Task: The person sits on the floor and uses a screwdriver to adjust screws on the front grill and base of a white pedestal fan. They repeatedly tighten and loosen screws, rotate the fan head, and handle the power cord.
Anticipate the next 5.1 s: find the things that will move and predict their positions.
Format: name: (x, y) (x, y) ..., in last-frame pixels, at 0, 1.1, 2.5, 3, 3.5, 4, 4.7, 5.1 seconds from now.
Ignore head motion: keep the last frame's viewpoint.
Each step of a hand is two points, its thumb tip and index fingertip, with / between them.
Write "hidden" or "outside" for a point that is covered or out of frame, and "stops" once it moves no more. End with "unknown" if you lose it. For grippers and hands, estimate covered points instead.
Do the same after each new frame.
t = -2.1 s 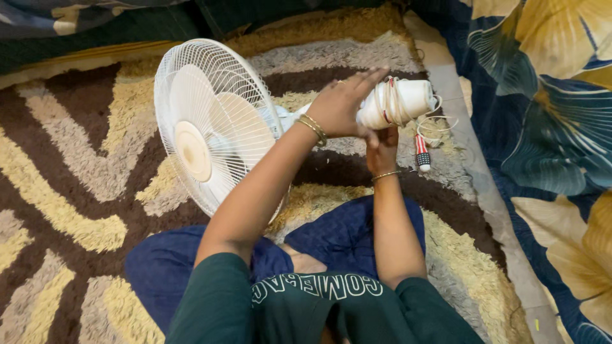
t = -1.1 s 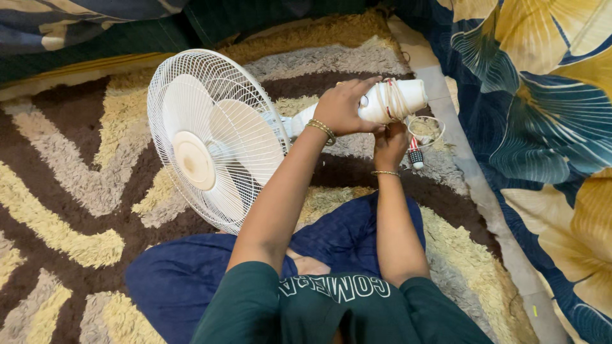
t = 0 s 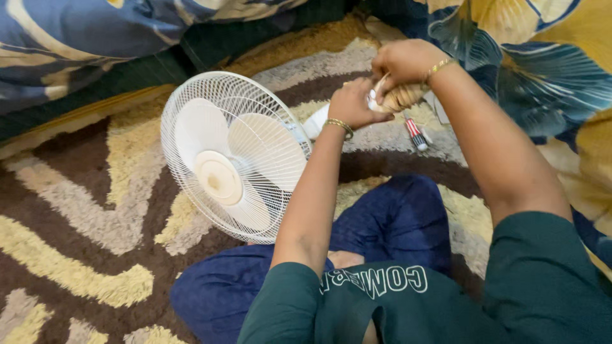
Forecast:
white pedestal fan: (268, 148) (261, 153) (260, 158) (260, 154) (263, 154) (269, 151) (274, 139) (272, 139)
white power cord with plug: (397, 94) (377, 104) (391, 110) (388, 115) (402, 118) (404, 116) (390, 91) (403, 76)
left hand: (390, 120)/(375, 82) (376, 135)/(368, 85) (375, 129)/(365, 76) (380, 136)/(372, 81) (386, 142)/(375, 99) (391, 147)/(392, 98) (381, 115)/(368, 67) (373, 102)/(355, 58)
right hand: (380, 96)/(383, 76) (371, 80)/(368, 83) (398, 148)/(403, 147) (392, 115)/(398, 112) (384, 119)/(378, 98) (408, 94)/(406, 93) (387, 134)/(384, 128) (391, 151)/(407, 125)

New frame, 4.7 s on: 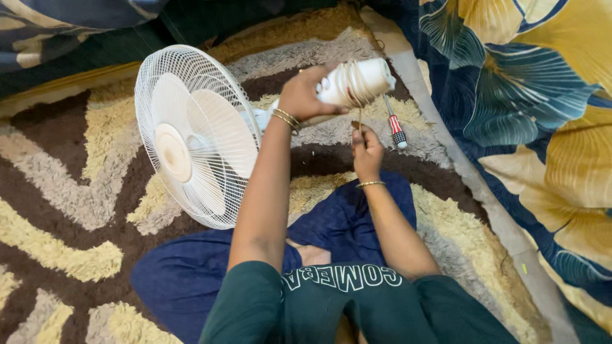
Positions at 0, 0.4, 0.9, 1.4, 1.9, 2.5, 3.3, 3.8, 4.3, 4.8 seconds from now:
white pedestal fan: (234, 129) (232, 128) (230, 124) (235, 125) (242, 129) (242, 123) (243, 116) (235, 121) stops
white power cord with plug: (356, 90) (364, 73) (361, 53) (364, 51) (373, 56) (376, 59) (367, 42) (345, 38) (338, 27) (339, 30)
left hand: (345, 114)/(337, 62) (338, 99)/(324, 52) (335, 92)/(323, 45) (346, 88)/(334, 42) (357, 93)/(343, 50) (358, 95)/(370, 60) (355, 88)/(355, 74) (357, 86)/(355, 72) (357, 91)/(354, 73) (354, 94)/(352, 76)
right hand: (356, 132)/(354, 126) (351, 151)/(367, 126) (381, 103)/(380, 92) (360, 103)/(365, 101) (369, 102)/(369, 101) (368, 102)/(371, 99) (359, 113)/(366, 108) (358, 109)/(374, 99) (357, 103)/(378, 92) (355, 108)/(375, 91)

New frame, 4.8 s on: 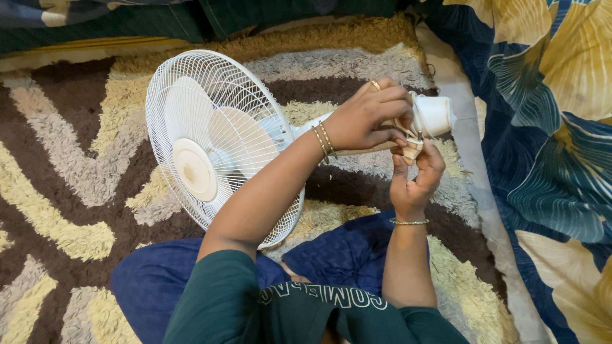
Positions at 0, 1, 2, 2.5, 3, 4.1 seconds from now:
white pedestal fan: (253, 143) (269, 147) (295, 146) (303, 141) (309, 127) (303, 153)
white power cord with plug: (414, 124) (441, 141) (430, 127) stops
flag-pattern screwdriver: (439, 181) (439, 181) (439, 181) (439, 181) (429, 172) (382, 191)
left hand: (402, 145)/(404, 124) (426, 164)/(431, 149) (258, 119)/(227, 94) (278, 96)/(249, 64) (290, 66)/(259, 41) (304, 119)/(281, 78)
right hand: (397, 156)/(428, 143) (397, 154)/(441, 163) (377, 142)/(375, 134) (392, 140)/(401, 134) (418, 175)/(442, 173) (380, 181)/(387, 181)

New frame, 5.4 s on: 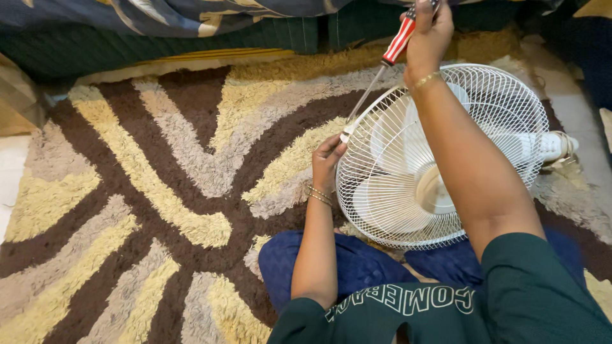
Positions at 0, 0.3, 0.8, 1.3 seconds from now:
flag-pattern screwdriver: (392, 53) (391, 55) (390, 54) (379, 58)
right hand: outside/(420, 4) (422, 1)/(418, 8) (422, 1)/(416, 16) (398, 10)/(392, 16)

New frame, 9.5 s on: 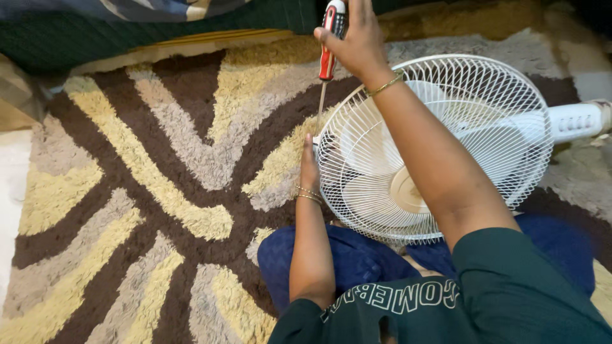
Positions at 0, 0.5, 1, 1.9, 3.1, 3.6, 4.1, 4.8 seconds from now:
white pedestal fan: (459, 143) (447, 145) (433, 146) (467, 143) hidden (425, 109) (444, 112) (439, 121)
flag-pattern screwdriver: (327, 65) (344, 27) (569, 127) (547, 160) (560, 169) (550, 155) stops
left hand: (307, 136)/(323, 133) (301, 133)/(326, 133) (316, 159)/(337, 155) (373, 123)/(337, 110) unknown
right hand: (319, 32)/outside outside outside (585, 156)/(578, 140) (569, 157)/(550, 158) (538, 136)/(528, 132) (547, 151)/(489, 132) (513, 149)/(474, 141)

